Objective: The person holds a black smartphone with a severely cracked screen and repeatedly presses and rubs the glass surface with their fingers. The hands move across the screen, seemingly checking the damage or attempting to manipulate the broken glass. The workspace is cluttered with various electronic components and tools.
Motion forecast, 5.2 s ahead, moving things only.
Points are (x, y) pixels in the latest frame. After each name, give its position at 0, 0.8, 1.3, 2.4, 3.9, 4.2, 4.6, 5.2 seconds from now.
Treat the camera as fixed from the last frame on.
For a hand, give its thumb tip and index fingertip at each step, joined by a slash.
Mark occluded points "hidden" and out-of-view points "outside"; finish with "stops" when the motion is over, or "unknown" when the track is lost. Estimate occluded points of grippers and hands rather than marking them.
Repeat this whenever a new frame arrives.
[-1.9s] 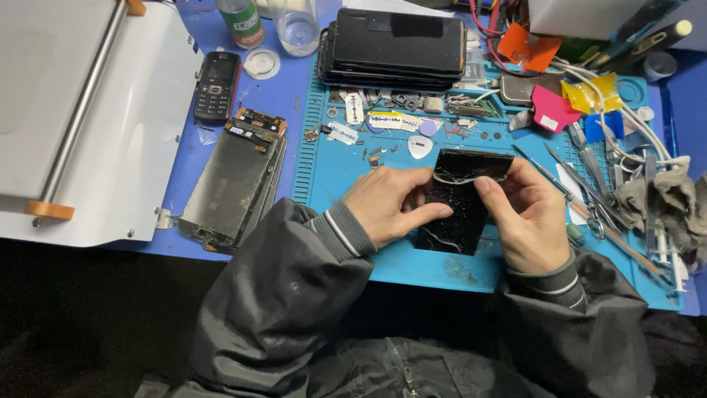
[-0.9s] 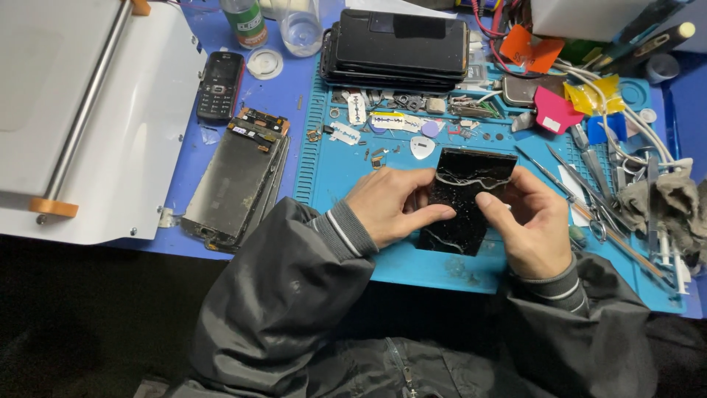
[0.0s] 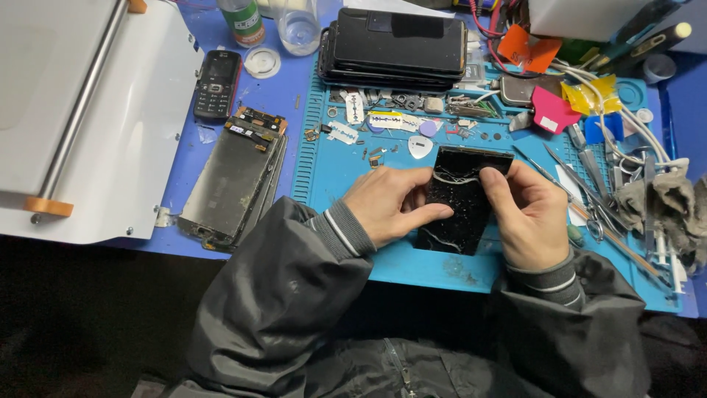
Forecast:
right hand: (486, 172)/(475, 180) (495, 191)/(490, 190) (503, 176)/(496, 177) (501, 177)/(497, 177) (498, 177)/(494, 179) (492, 184)/(494, 183) (501, 192)/(497, 176) (482, 202)/(486, 174)

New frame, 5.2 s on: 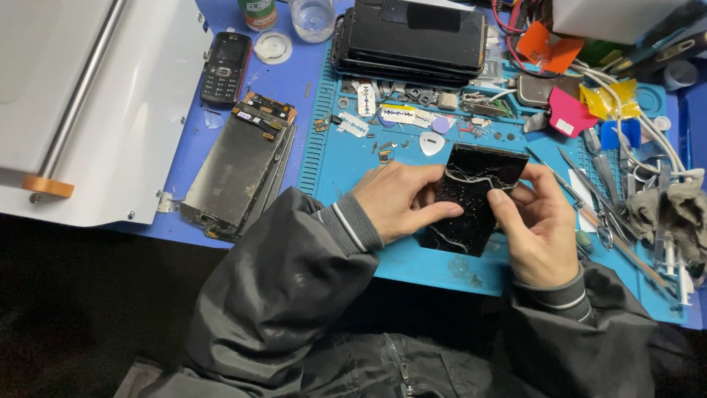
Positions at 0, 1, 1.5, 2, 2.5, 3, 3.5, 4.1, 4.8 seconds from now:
black smartphone with cracked screen: (474, 199) (478, 199) (472, 199) (476, 185) (487, 191) (483, 198) stops
left hand: (456, 210)/(438, 203) (456, 207)/(447, 202) (456, 202)/(465, 195) (455, 194)/(445, 184) (458, 206)/(458, 192) (458, 212)/(456, 201) stops
right hand: (497, 199)/(502, 171) (498, 192)/(496, 162) (502, 193)/(503, 166) (538, 161)/(517, 162) (522, 169)/(527, 168) (521, 167)/(522, 168) (522, 167)/(522, 165) (519, 177)/(520, 166) (535, 181)/(526, 166)

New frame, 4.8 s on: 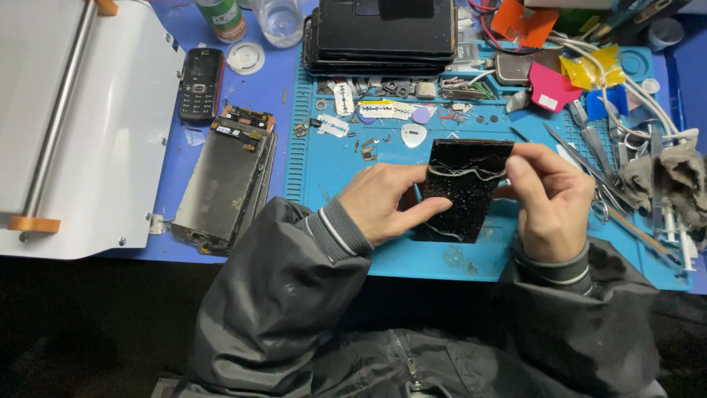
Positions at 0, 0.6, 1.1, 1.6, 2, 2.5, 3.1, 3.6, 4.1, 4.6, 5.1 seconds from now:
right hand: (515, 165)/(505, 151) (503, 154)/(498, 156) (499, 155)/(496, 155) (494, 155)/(491, 164) (519, 154)/(504, 168) (487, 171)/(490, 172) (489, 177)/(486, 167) (494, 183)/(489, 171) (496, 171)/(489, 179) (494, 191)/(485, 170) (491, 188)/(485, 191)

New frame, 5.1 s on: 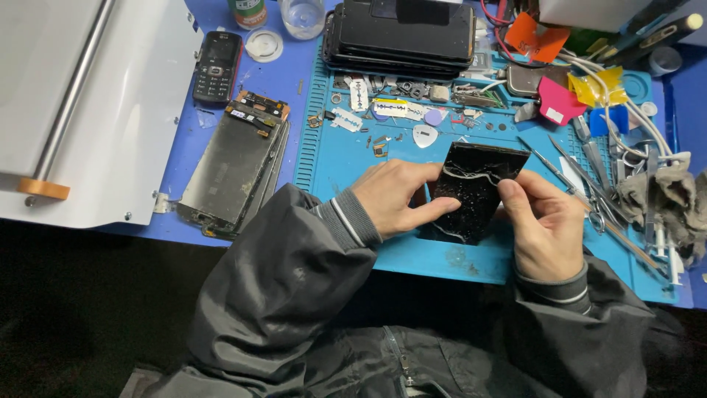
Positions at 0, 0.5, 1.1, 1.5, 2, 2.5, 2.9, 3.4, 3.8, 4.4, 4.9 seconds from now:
right hand: (503, 188)/(497, 191) (522, 172)/(496, 175) (494, 183)/(492, 176) (493, 174)/(489, 173) (478, 196)/(485, 164) (476, 183)/(478, 157) (496, 157)/(478, 154) (491, 175)/(483, 152) (493, 165)/(477, 147) (513, 167)/(485, 148) (484, 185)/(484, 149)

